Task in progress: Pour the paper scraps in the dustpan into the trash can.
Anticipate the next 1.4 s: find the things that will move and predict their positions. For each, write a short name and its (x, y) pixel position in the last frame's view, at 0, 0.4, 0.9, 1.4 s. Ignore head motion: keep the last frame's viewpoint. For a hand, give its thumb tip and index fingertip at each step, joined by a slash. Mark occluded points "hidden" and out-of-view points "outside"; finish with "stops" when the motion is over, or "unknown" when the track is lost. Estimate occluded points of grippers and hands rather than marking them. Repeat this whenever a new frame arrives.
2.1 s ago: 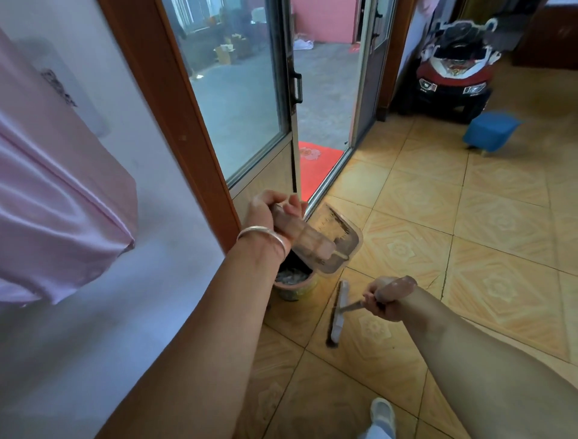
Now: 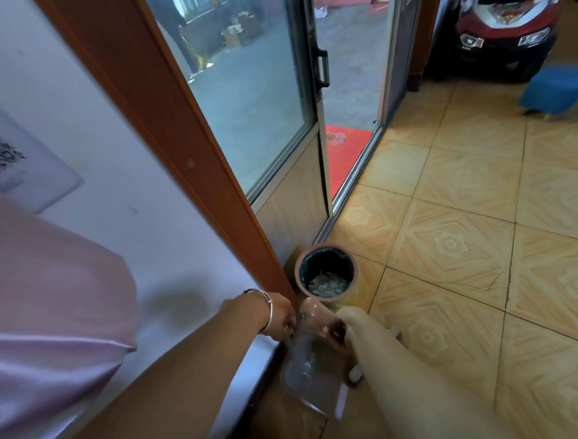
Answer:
translucent long-handled dustpan: (314, 371) (288, 362) (278, 357) (287, 363)
broom with pinkish-brown handle: (341, 335) (284, 301) (257, 274) (286, 305)
left hand: (276, 326)/(283, 326) (246, 311)/(261, 308) (247, 304)/(257, 300) (235, 315)/(253, 307)
right hand: (333, 322)/(330, 325) (282, 289)/(276, 297) (255, 266)/(253, 277) (267, 270)/(262, 275)

